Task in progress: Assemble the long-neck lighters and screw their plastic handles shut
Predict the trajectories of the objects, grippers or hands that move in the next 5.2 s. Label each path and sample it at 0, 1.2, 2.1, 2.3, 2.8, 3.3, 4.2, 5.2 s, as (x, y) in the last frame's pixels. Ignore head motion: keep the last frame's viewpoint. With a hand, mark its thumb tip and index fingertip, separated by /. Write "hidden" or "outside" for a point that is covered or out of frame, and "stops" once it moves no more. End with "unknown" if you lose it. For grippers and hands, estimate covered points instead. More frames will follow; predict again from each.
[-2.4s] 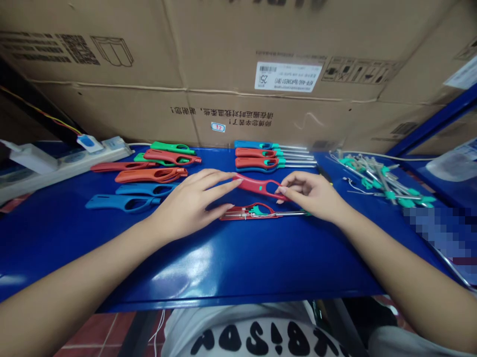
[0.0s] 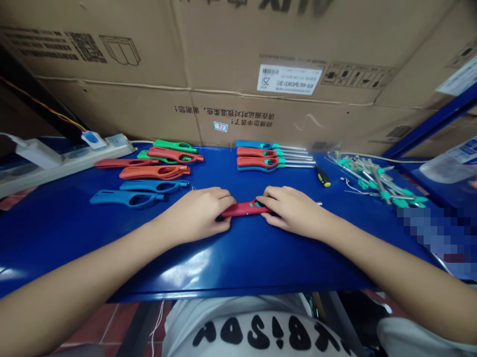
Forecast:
red long-neck lighter: (253, 210) (256, 200) (255, 208) (256, 208) (256, 205) (257, 200) (252, 209) (251, 210)
red plastic handle half: (246, 208) (250, 198) (250, 206) (250, 206) (250, 205) (250, 200) (244, 208) (243, 211)
left hand: (226, 216)/(230, 212) (241, 209)/(243, 199) (244, 218)/(249, 205) (245, 218)/(250, 204) (241, 217)/(249, 203) (238, 208)/(246, 200) (243, 219)/(238, 207) (245, 219)/(246, 208)
right hand: (263, 214)/(256, 202) (271, 202)/(267, 199) (262, 211)/(263, 205) (262, 210)/(266, 208) (264, 209)/(267, 206) (265, 205)/(269, 199) (259, 222)/(255, 208) (260, 210)/(260, 207)

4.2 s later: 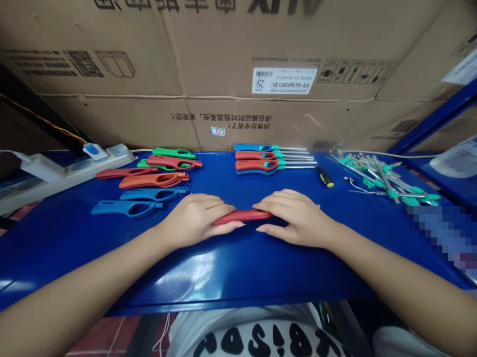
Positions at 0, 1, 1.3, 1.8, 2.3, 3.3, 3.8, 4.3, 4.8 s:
red long-neck lighter: (250, 215) (249, 216) (242, 204) (241, 204) (245, 209) (255, 214) (260, 215) (263, 222) (260, 227)
red plastic handle half: (243, 214) (242, 217) (235, 205) (234, 205) (237, 211) (246, 215) (249, 214) (253, 224) (255, 228)
black and yellow screwdriver: (324, 176) (324, 176) (324, 176) (324, 176) (324, 176) (324, 176) (324, 172) (290, 178) (214, 193)
left hand: (241, 226)/(236, 214) (244, 225)/(245, 213) (233, 213)/(236, 201) (232, 213)/(236, 200) (240, 219)/(246, 204) (239, 224)/(247, 205) (232, 223)/(239, 208) (237, 239)/(256, 222) (241, 239)/(256, 225)
right hand: (258, 228)/(254, 213) (259, 216)/(259, 212) (273, 204)/(271, 186) (274, 200)/(273, 197) (269, 206)/(266, 202) (274, 213)/(276, 210) (316, 176)/(325, 171) unknown

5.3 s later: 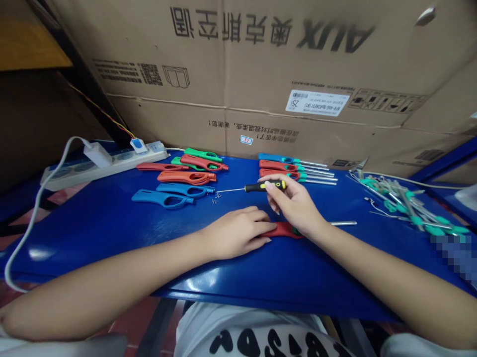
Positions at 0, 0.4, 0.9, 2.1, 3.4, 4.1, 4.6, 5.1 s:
black and yellow screwdriver: (258, 186) (304, 179) (309, 185) (321, 185) (322, 187) (326, 187) (327, 186) (324, 190)
small metal screw: (217, 193) (254, 182) (259, 193) (267, 196) (268, 200) (272, 206) (267, 210) (270, 216)
left hand: (269, 241)/(277, 231) (273, 214)/(278, 208) (253, 189)/(262, 190) (267, 202)/(264, 199) (270, 202)/(269, 199) (271, 211)/(271, 209) (268, 217)/(268, 208) (269, 221)/(271, 220)
right hand: (264, 184)/(260, 182) (318, 173)/(312, 177) (322, 177)/(316, 180) (335, 175)/(330, 180) (335, 174)/(332, 182) (337, 171)/(324, 170) (325, 184)/(325, 173) (317, 188)/(316, 176)

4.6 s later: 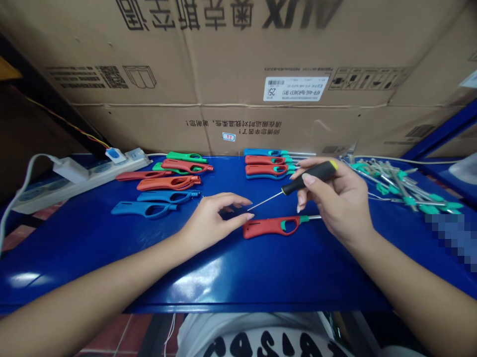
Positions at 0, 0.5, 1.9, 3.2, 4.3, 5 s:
black and yellow screwdriver: (300, 181) (295, 186) (259, 194) (263, 197) (268, 199) (270, 205)
small metal screw: (247, 210) (250, 217) hidden (257, 235) (261, 233) (262, 234)
left hand: (252, 217)/(252, 207) (253, 221)/(255, 220) (251, 239)/(259, 230) (264, 247)/(266, 234) stops
right hand: (302, 177)/(302, 166) (293, 183)/(292, 170) (251, 211)/(241, 173) (267, 197)/(247, 168) (272, 198)/(254, 176) (278, 199)/(253, 188)

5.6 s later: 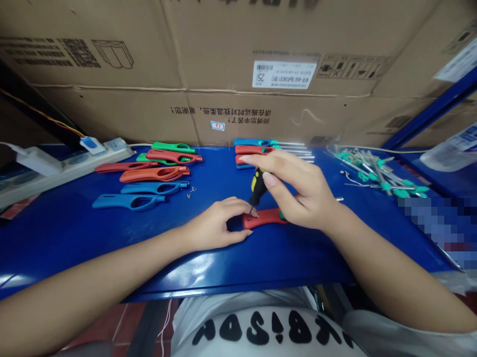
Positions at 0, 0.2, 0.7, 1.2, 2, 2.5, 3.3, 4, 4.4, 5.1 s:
right hand: (264, 184)/(245, 167) (258, 188)/(245, 168) (263, 185)/(248, 170) (268, 178)/(244, 158) (261, 189)/(248, 170) (268, 180)/(247, 167) (265, 182)/(244, 169) (265, 184)/(244, 169) (262, 193)/(245, 174) (267, 187)/(242, 174)

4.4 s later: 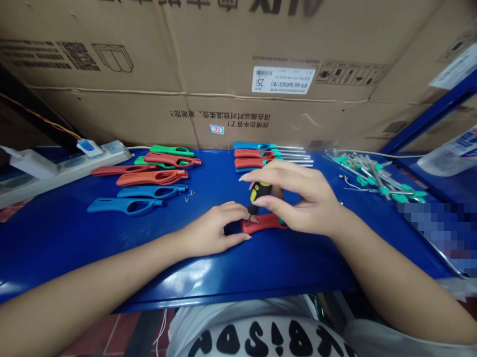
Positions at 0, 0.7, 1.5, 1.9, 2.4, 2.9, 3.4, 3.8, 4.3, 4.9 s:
red long-neck lighter: (268, 222) (268, 222) (259, 222) (262, 194) (262, 178) stops
red plastic handle half: (264, 222) (264, 222) (256, 222) (253, 194) (254, 178) stops
black and yellow screwdriver: (258, 195) (258, 196) (270, 201) (364, 141) (343, 163) (326, 168) stops
red plastic handle half: (148, 178) (148, 178) (148, 178) (148, 178) (148, 178) (148, 178) (148, 178) (148, 178) (164, 176) (170, 175)
left hand: (251, 238)/(258, 225) (251, 238)/(258, 224) (247, 234)/(252, 224) (233, 200)/(242, 191) (237, 181)/(244, 175) (239, 180)/(242, 175) (238, 180)/(241, 175) (241, 181)/(241, 175) (174, 163)/(165, 171) (179, 171)/(171, 176)
right hand: (261, 200)/(244, 180) (267, 194)/(241, 180) (265, 193)/(255, 180) (353, 136)/(353, 130) (334, 169)/(329, 161) (319, 173)/(316, 168) (316, 172)/(313, 171) (316, 170)/(316, 166) (330, 153)/(325, 147) (317, 159)/(309, 155)

